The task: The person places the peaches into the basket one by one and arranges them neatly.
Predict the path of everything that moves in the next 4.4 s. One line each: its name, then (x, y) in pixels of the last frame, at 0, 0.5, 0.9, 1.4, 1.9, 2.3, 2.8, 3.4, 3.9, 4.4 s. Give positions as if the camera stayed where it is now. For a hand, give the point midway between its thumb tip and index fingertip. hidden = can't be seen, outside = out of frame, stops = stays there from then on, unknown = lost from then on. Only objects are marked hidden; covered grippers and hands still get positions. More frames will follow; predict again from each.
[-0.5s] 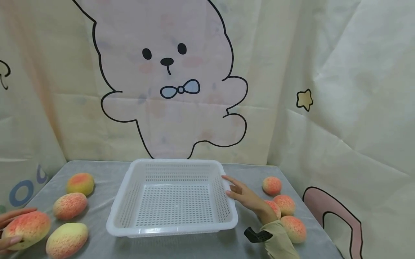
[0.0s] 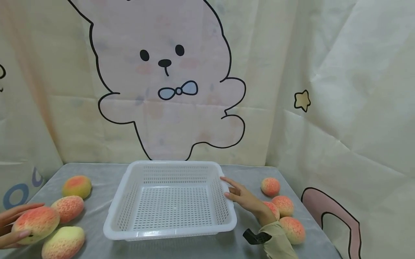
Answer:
pink and yellow peach: (36, 224) (47, 215) (62, 207) (82, 199) (98, 190) (109, 186) (119, 180) (131, 176) (139, 177) (144, 179)
left hand: (41, 214) (52, 205) (65, 199) (85, 191) (100, 184) (111, 179) (121, 174) (135, 171) (143, 174) (148, 177)

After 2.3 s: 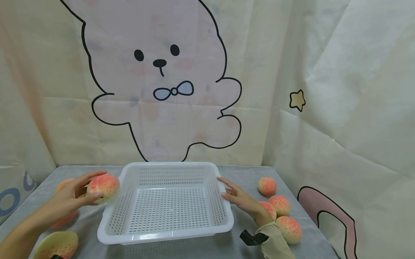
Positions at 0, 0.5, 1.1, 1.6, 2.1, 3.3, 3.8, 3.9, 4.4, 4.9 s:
pink and yellow peach: (103, 189) (114, 182) (126, 178) (134, 179) (139, 180) (142, 187) (142, 193) stops
left hand: (105, 182) (116, 177) (130, 173) (139, 176) (144, 179) (147, 186) (144, 189) (144, 189) (144, 183) (141, 181)

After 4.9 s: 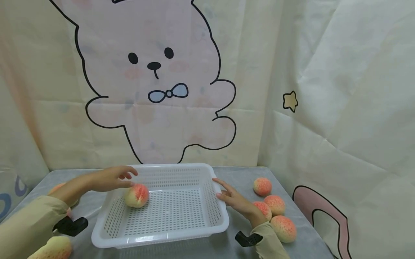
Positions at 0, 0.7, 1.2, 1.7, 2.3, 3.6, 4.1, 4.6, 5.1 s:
speckled pink peach: (67, 212) (67, 212) (67, 212) (67, 212) (67, 212) (67, 212) (47, 214) (48, 214) (41, 206)
left hand: (136, 183) (128, 183) (113, 183) (91, 188) (57, 199) (57, 215) (59, 216) (59, 216) (50, 204)

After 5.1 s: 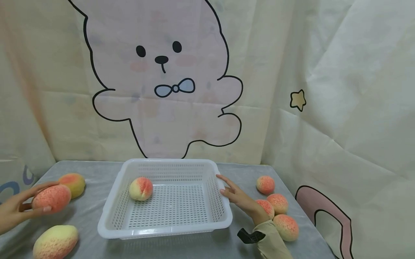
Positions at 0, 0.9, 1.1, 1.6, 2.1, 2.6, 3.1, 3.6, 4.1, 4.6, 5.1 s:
speckled pink peach: (52, 199) (59, 189) (64, 187) (74, 184) (78, 182) (80, 182) (98, 181) (110, 181) (122, 184) (130, 187) (131, 191)
left hand: (57, 194) (63, 182) (64, 179) (73, 179) (76, 178) (78, 177) (96, 175) (110, 175) (123, 179) (132, 183) (135, 189)

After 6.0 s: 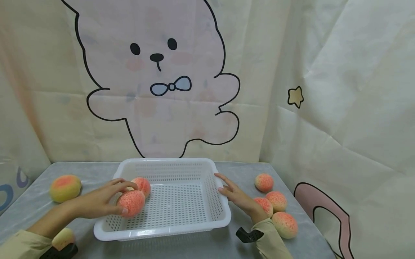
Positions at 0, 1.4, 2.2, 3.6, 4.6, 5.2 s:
speckled pink peach: (131, 204) (133, 208) (143, 209) stops
speckled pink and yellow peach: (64, 238) (64, 238) (64, 238) (64, 238) (64, 238) (52, 244)
left hand: (135, 202) (135, 207) (134, 207) (108, 186) (61, 217) (56, 234)

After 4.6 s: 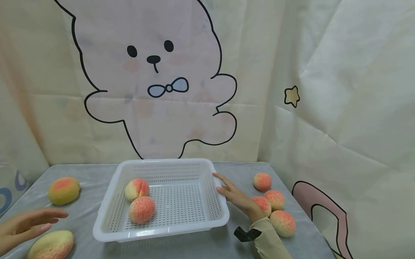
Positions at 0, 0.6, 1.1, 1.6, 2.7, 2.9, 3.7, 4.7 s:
speckled pink and yellow peach: (51, 246) (52, 245) (55, 238) (59, 230) (67, 199) (75, 194) (108, 179) (148, 181)
left hand: (60, 219) (56, 236) (63, 231) (64, 224) (69, 194) (77, 188) (113, 174) (157, 176)

